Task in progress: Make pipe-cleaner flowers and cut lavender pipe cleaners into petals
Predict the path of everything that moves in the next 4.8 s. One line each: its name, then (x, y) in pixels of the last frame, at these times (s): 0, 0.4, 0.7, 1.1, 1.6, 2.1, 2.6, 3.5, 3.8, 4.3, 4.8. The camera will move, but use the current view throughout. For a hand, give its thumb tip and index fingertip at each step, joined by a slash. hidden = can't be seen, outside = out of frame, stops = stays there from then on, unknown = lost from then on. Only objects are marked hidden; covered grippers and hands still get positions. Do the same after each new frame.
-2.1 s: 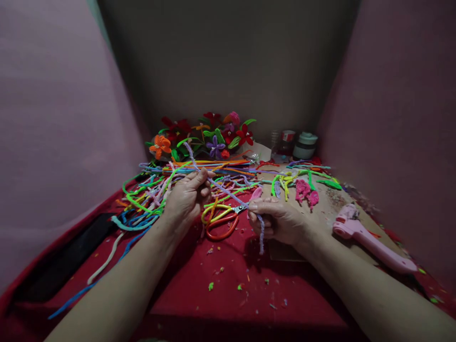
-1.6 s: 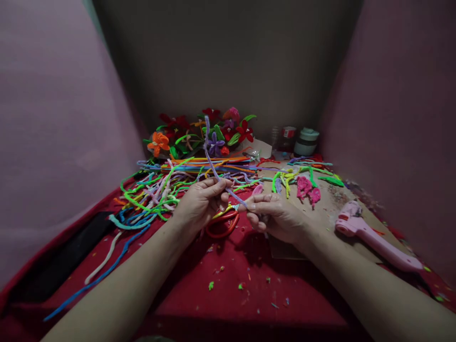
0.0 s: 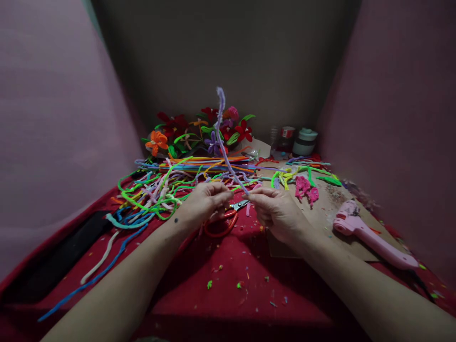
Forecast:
lavender pipe cleaner: (228, 165) (234, 161) (246, 160) (240, 161) (246, 162) (248, 169) (247, 164) (256, 156) (249, 159) (219, 171) (213, 171)
scissors with red and yellow handles: (228, 214) (233, 211) (231, 201) (240, 195) (240, 196) (241, 199) (242, 202) (246, 207) (243, 201) (215, 189) (210, 188)
left hand: (236, 195)/(232, 203) (228, 216)/(225, 212) (227, 208)/(224, 206) (229, 205)/(237, 192) (227, 205)/(234, 193) (227, 208)/(232, 201) (228, 212)/(232, 207) (236, 221)/(241, 216) (235, 215)/(237, 210) (234, 191)/(225, 177) (229, 187)/(221, 181)
right hand: (249, 196)/(253, 200) (259, 190)/(261, 192) (265, 183)/(268, 187) (268, 181)/(266, 186) (267, 184)/(262, 188) (267, 185)/(265, 188) (267, 185)/(264, 189) (268, 185)/(262, 189) (263, 188)/(259, 193) (241, 209)/(242, 218) (244, 205)/(239, 212)

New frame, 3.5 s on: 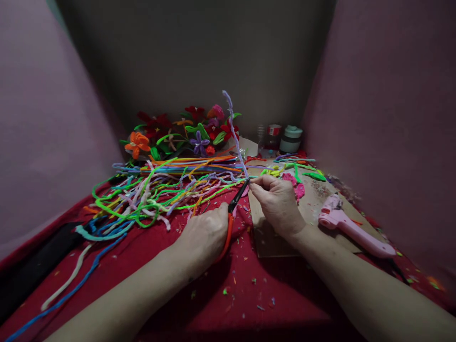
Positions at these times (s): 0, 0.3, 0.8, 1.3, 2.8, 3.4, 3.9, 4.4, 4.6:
lavender pipe cleaner: (239, 155) (232, 158) (199, 173) (193, 173) (235, 156) (238, 157) (269, 136) (193, 165) (193, 182)
scissors with red and yellow handles: (231, 209) (227, 202) (193, 192) (186, 192) (223, 199) (221, 199) (231, 225) (213, 229) (213, 229)
left hand: (222, 224)/(228, 218) (220, 217)/(223, 213) (216, 193)/(207, 178) (211, 189)/(203, 183) (212, 209)/(217, 187) (214, 206)/(220, 193) (228, 230)/(228, 225) (207, 181)/(212, 185) (192, 175)/(195, 178)
right hand: (253, 185)/(247, 189) (247, 188)/(243, 193) (224, 212)/(226, 221) (228, 207)/(223, 214) (244, 190)/(239, 194) (242, 191)/(242, 197) (262, 170)/(256, 166) (223, 209)/(233, 224) (220, 210)/(230, 222)

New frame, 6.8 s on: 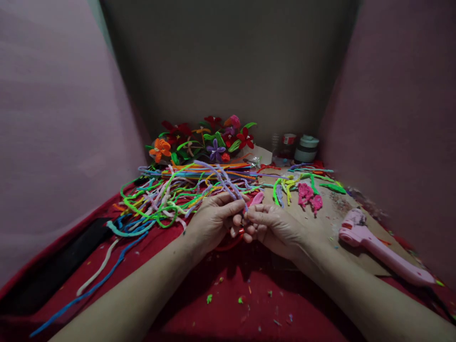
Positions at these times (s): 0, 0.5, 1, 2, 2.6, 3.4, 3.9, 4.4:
lavender pipe cleaner: (234, 191) (232, 190) (233, 192) (234, 198) (237, 199) (246, 208) (240, 219) (243, 213)
left hand: (245, 202)/(245, 206) (246, 202)/(243, 211) (242, 198)/(238, 208) (243, 201)/(238, 205) (245, 200)/(242, 210) (244, 216)/(240, 222) (246, 219)/(240, 224) (249, 217)/(245, 217)
right hand: (247, 215)/(246, 222) (246, 216)/(250, 218) (245, 223)/(249, 224) (243, 215)/(244, 225) (247, 214)/(247, 219) (248, 223)/(254, 231) (247, 219)/(249, 231) (249, 219)/(251, 229)

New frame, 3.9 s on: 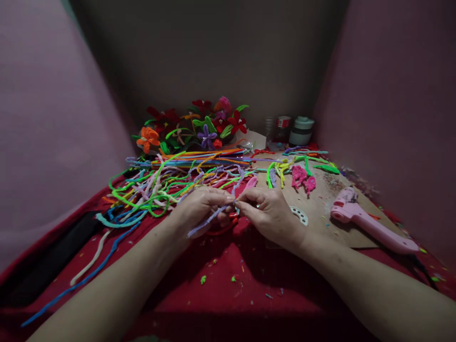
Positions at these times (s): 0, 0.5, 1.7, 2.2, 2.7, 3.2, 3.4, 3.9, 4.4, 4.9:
lavender pipe cleaner: (229, 203) (232, 196) (226, 191) (232, 195) (233, 206) (237, 189) (239, 188) (238, 189) (238, 196) (236, 191)
left hand: (235, 203)/(230, 209) (237, 199)/(234, 201) (234, 198)/(225, 194) (236, 202)/(231, 193) (234, 198)/(231, 191) (231, 203)/(229, 215) (234, 206)/(229, 217) (232, 187)/(226, 190) (234, 201)/(236, 202) (239, 205)/(233, 192)
right hand: (237, 203)/(239, 215) (237, 202)/(240, 212) (238, 192)/(238, 199) (238, 198)/(226, 191) (234, 208)/(235, 218) (241, 193)/(244, 199) (244, 192)/(246, 199) (242, 193)/(243, 200) (239, 199)/(244, 206) (237, 193)/(243, 200)

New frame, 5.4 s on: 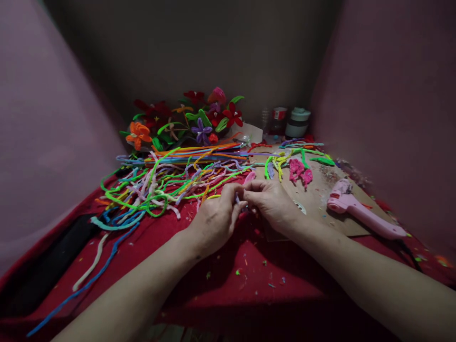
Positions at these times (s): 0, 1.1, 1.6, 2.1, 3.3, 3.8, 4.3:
lavender pipe cleaner: (239, 199) (241, 190) (245, 184) (249, 177) (251, 184) stops
left hand: (242, 203)/(243, 192) (250, 196)/(244, 176) (258, 225)/(254, 211) (265, 234)/(266, 228) (248, 192)/(256, 196) (250, 191)/(250, 199) (247, 189)/(248, 203)
right hand: (240, 195)/(243, 201) (239, 192)/(247, 199) (244, 186)/(251, 191) (248, 176)/(256, 185) (249, 179)/(251, 184) (248, 183)/(250, 186) (247, 179)/(252, 189)

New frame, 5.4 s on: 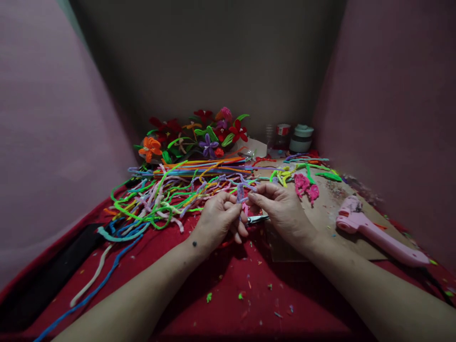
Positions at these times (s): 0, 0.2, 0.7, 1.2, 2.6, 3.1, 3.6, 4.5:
lavender pipe cleaner: (242, 194) (240, 194) (244, 194) (248, 201) (250, 205) (247, 198) (251, 198) (243, 207)
left hand: (247, 205)/(238, 205) (246, 204)/(238, 204) (248, 205)/(242, 203) (246, 202)/(247, 204) (240, 209)/(240, 210) (249, 209)/(245, 214) (249, 211)/(248, 212) (243, 198)/(243, 194)
right hand: (250, 194)/(253, 200) (250, 197)/(250, 202) (247, 201)/(250, 210) (251, 192)/(251, 197) (251, 195)/(256, 200) (247, 199)/(253, 206) (252, 210)/(253, 211) (245, 213)/(245, 217)

